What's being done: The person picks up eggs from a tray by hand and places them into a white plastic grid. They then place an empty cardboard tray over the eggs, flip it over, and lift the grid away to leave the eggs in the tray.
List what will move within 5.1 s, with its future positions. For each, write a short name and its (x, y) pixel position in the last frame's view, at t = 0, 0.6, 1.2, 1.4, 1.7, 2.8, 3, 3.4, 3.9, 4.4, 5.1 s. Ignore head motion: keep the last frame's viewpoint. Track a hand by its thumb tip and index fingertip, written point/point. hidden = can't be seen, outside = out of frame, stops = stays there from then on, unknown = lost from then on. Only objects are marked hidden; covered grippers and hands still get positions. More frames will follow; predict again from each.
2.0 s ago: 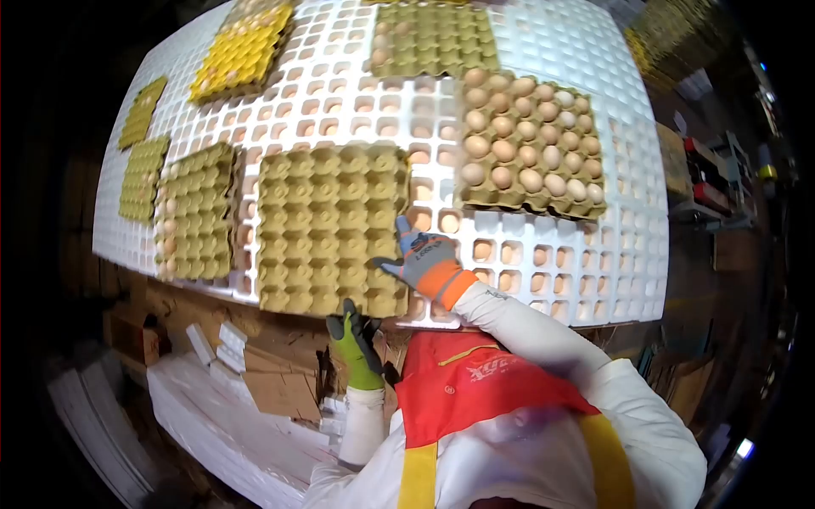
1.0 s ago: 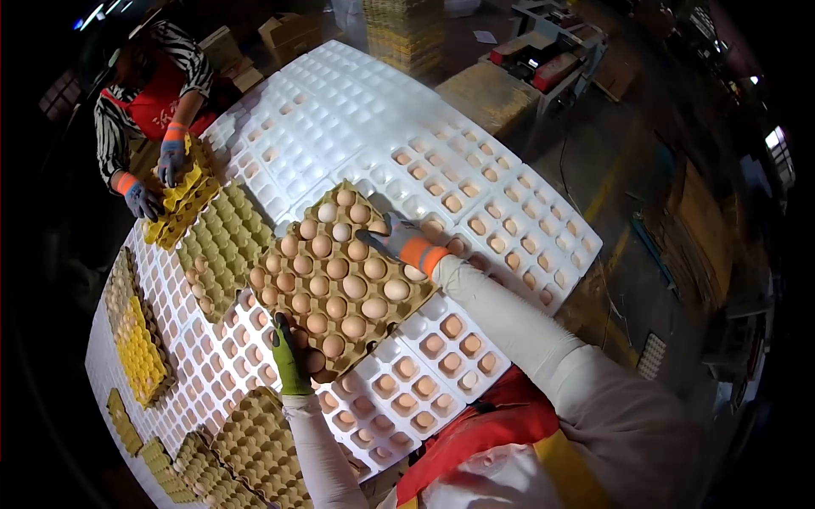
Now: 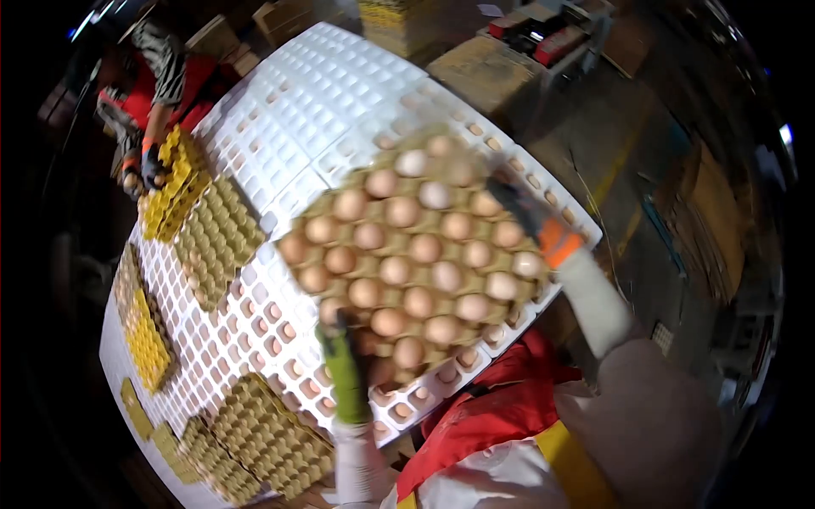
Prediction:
olive cardboard egg tray: (414, 257) (517, 216) stops
grey cardboard egg tray: (416, 263) (519, 222) hidden hidden hidden hidden hidden hidden hidden hidden hidden
handful of brown eggs: hidden hidden (521, 293) (516, 302) (499, 272) (403, 340) (359, 348) (349, 348) hidden hidden hidden
handful of brown eggs: hidden hidden (524, 278) (547, 247) (512, 255) (468, 286) (394, 311) (402, 294) (402, 294) hidden hidden
handful of brown eggs: hidden hidden hidden hidden hidden hidden hidden hidden hidden (546, 225) (514, 224)
handful of brown eggs: hidden hidden hidden hidden hidden hidden hidden hidden hidden (595, 216) (546, 214)
left hand: (342, 327)/(336, 312) (488, 255)/(459, 251) (524, 309)/(517, 287) (524, 311)/(506, 295) (507, 286)/(504, 265) (404, 340)/(396, 330) (370, 352)/(351, 343) (341, 350)/(321, 334) (368, 318)/(356, 298) (550, 247)/(544, 229) (521, 231)/(504, 210)
right hand: (485, 191)/(474, 176) (563, 175)/(553, 159) (552, 285)/(538, 265) (564, 263)/(550, 235) (536, 265)/(520, 241) (472, 300)/(458, 289) (402, 328)/(385, 310) (383, 298)/(366, 282) (520, 281)/(509, 255) (598, 236)/(587, 203) (565, 220)/(553, 205)

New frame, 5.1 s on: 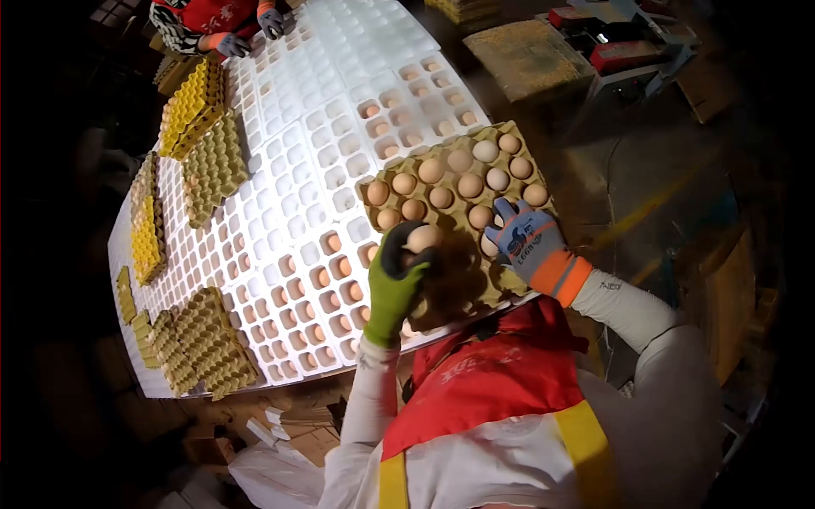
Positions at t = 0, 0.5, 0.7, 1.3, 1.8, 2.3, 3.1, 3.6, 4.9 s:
handful of brown eggs: (422, 239) (370, 214) (305, 249) (271, 267) (259, 272) (276, 267) hidden hidden hidden
handful of brown eggs: (497, 235) (473, 246) (387, 278) (312, 218) (274, 236) (282, 229) hidden hidden hidden
handful of brown and white eggs: hidden hidden hidden hidden hidden hidden (560, 251) (577, 233) (575, 205)
handful of brown eggs: hidden hidden hidden hidden hidden hidden hidden (527, 239) (513, 216)
left hand: (424, 249)/(417, 221) (374, 223)/(368, 210) (315, 254)/(305, 244) (279, 274)/(267, 255) (264, 279)/(253, 262) (279, 276)/(269, 263) (255, 292)/(246, 281) (536, 275)/(541, 251) (536, 245)/(526, 221)
right hand: (505, 251)/(495, 230) (464, 266)/(453, 241) (368, 296)/(363, 269) (296, 232)/(289, 215) (262, 243)/(255, 232) (422, 220)/(415, 203) (568, 270)/(570, 239) (559, 249)/(565, 209) (585, 196)/(569, 190)

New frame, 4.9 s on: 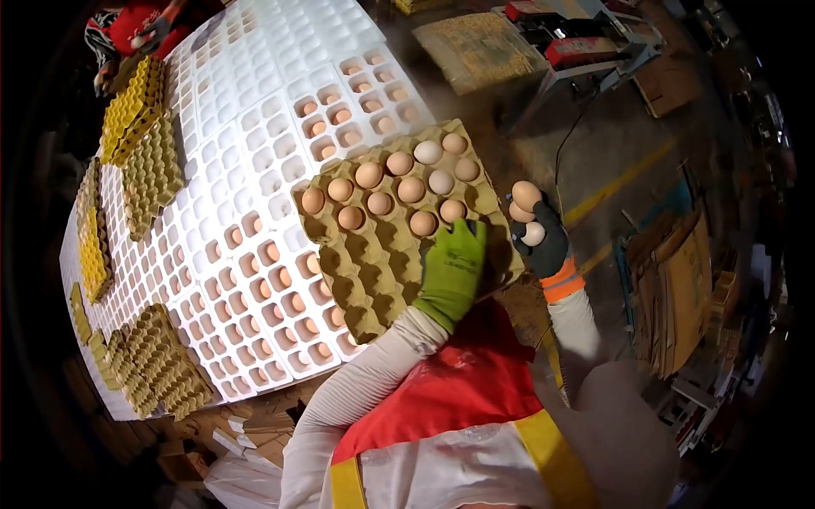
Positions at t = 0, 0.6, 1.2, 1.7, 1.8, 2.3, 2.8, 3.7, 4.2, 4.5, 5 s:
handful of brown and white eggs: (526, 210) (542, 205) (264, 214) (278, 154) (282, 134) hidden hidden hidden hidden hidden hidden
handful of brown eggs: (458, 223) (407, 197) (273, 248) (224, 201) hidden hidden hidden hidden hidden hidden hidden
handful of brown eggs: hidden hidden hidden hidden hidden (285, 201) (299, 208) (363, 171) (203, 290) (179, 268) (166, 228)
handful of brown eggs: hidden hidden hidden hidden hidden (352, 163) (398, 187) (409, 179) (239, 241) (195, 230) (199, 182)
left hand: (483, 253)/(473, 228) (432, 236)/(423, 210) (282, 253)/(274, 238) (235, 199)/(225, 178) (248, 188)/(238, 164) (289, 215)/(275, 176) (310, 212)/(304, 185) (349, 191)/(350, 160) (207, 297)/(205, 287) (182, 275)/(171, 266) (173, 228)/(164, 215)
right hand: (537, 201)/(520, 194) (551, 189)/(522, 185) (273, 221)/(261, 205) (278, 160)/(279, 142) (275, 144)/(276, 128) (341, 187)/(335, 148) (392, 212)/(381, 175) (420, 188)/(414, 180) (246, 249)/(236, 223) (198, 231)/(194, 220) (189, 187)/(191, 174)

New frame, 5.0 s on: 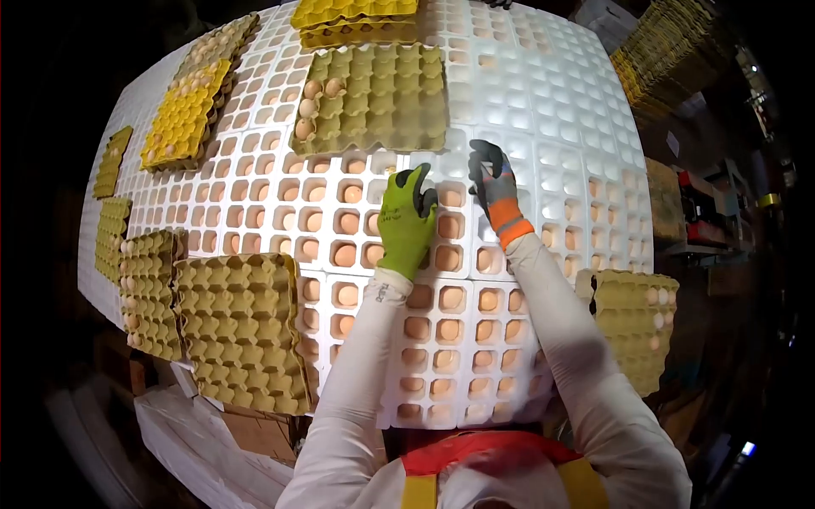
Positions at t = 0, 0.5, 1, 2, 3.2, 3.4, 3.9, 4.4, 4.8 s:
handful of eggs: hidden hidden (682, 306) (684, 301) (689, 296) (688, 287) (584, 217) (537, 252) (518, 259)
handful of eggs: hidden hidden (663, 338) (676, 316) (688, 351) (685, 356) (663, 281) (574, 159) hidden
left hand: (432, 200)/(431, 174) (402, 236)/(397, 214) (646, 330)/(666, 300) (676, 310)/(680, 293) (681, 314)/(686, 298) (679, 299)/(683, 285) (583, 228)/(576, 202) (540, 256)/(534, 233) (565, 224)/(571, 197)
right hand: (468, 167)/(471, 152) (585, 260)/(587, 238) (656, 358)/(664, 336) (671, 333)/(679, 312) (694, 353)/(688, 336) (691, 357)/(689, 338) (667, 289)/(661, 269) (570, 162)/(570, 145) (572, 140)/(576, 119)

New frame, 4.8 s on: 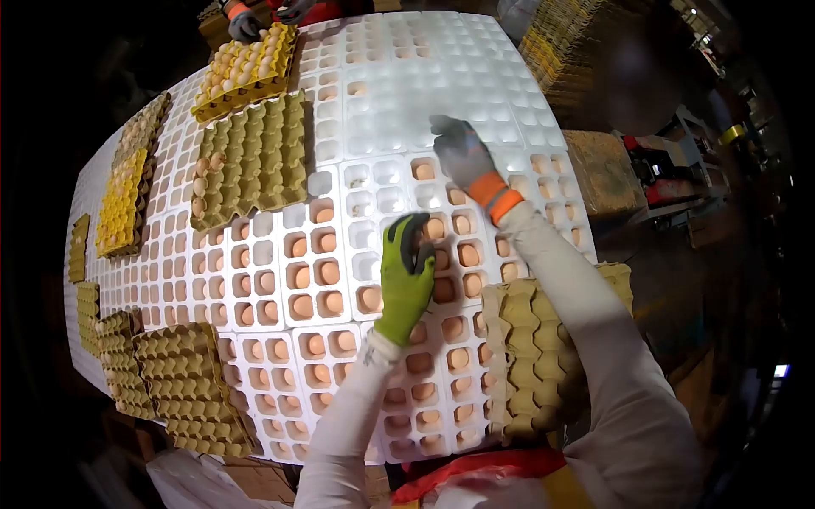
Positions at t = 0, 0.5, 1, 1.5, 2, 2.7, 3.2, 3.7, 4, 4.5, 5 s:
olive cardboard egg tray: (560, 350) (558, 346) (516, 375) (253, 395) (139, 442) (134, 450) (124, 442) (139, 374) (186, 406) (168, 391) (182, 386)
white egg: (585, 346) (585, 346) (551, 366) (285, 443) (153, 410) (94, 337) (93, 307) (93, 307) (93, 307) (93, 307) hidden
left hand: (426, 248)/(423, 217) (507, 391)/(485, 347) (456, 456)/(419, 415) (239, 474)/(210, 440) (157, 501)/(154, 489) (146, 486)/(141, 472) (135, 478)/(132, 462) (127, 432)/(122, 417) (149, 434)/(141, 419) (171, 467)/(169, 456) (190, 453)/(191, 453)
right hand: (432, 146)/(433, 121) (633, 342)/(632, 331) (582, 384)/(573, 357) (287, 464)/(251, 462) (146, 441)/(124, 416) (86, 354)/(82, 341) (75, 331)/(70, 317) (141, 402)/(140, 373) (216, 460)/(222, 438) (136, 407)/(118, 378) (265, 445)/(262, 429)

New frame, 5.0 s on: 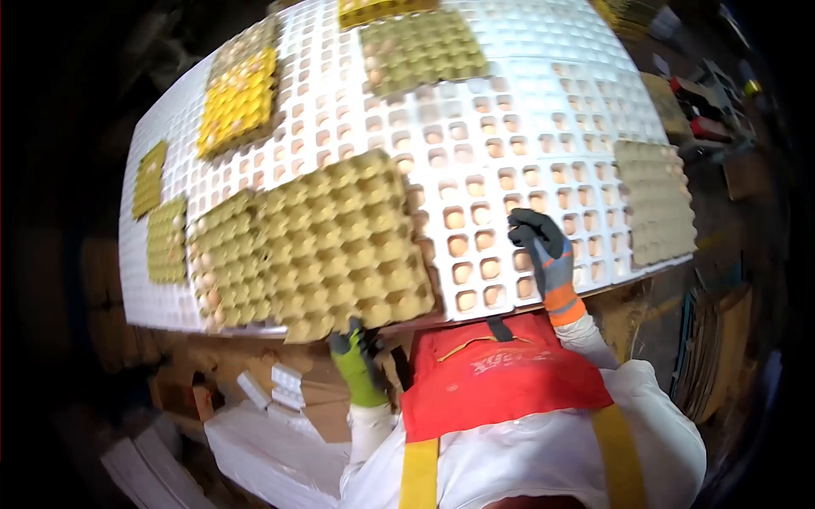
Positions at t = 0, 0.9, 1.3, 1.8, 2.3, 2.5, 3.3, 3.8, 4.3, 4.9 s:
grey cardboard egg tray: (656, 202) (656, 202) (656, 202) (656, 202) (656, 202) (656, 202) (656, 202) (656, 196) (618, 161) (335, 257)
handful of brown eggs: hidden (692, 155) (682, 155) (673, 139) (601, 108) (556, 113) hidden hidden hidden hidden
handful of brown eggs: hidden (683, 185) (686, 167) (681, 148) (680, 143) (614, 104) (545, 63) hidden hidden hidden
left hand: (353, 326)/(351, 329) (678, 184)/(682, 170) (678, 175)/(679, 167) (671, 156)/(670, 146) (604, 120)/(591, 108) (555, 122)/(549, 110) (578, 158)/(579, 141) (654, 225)/(640, 205) (617, 215)/(596, 185) (291, 310)/(264, 296)
right hand: (521, 230)/(515, 215) (681, 190)/(688, 185) (687, 179)/(688, 161) (684, 160)/(683, 142) (681, 149)/(676, 137) (619, 111)/(613, 98) (547, 59)/(542, 51) (686, 201)/(687, 195) (663, 187)/(662, 170) (399, 249)/(402, 216)

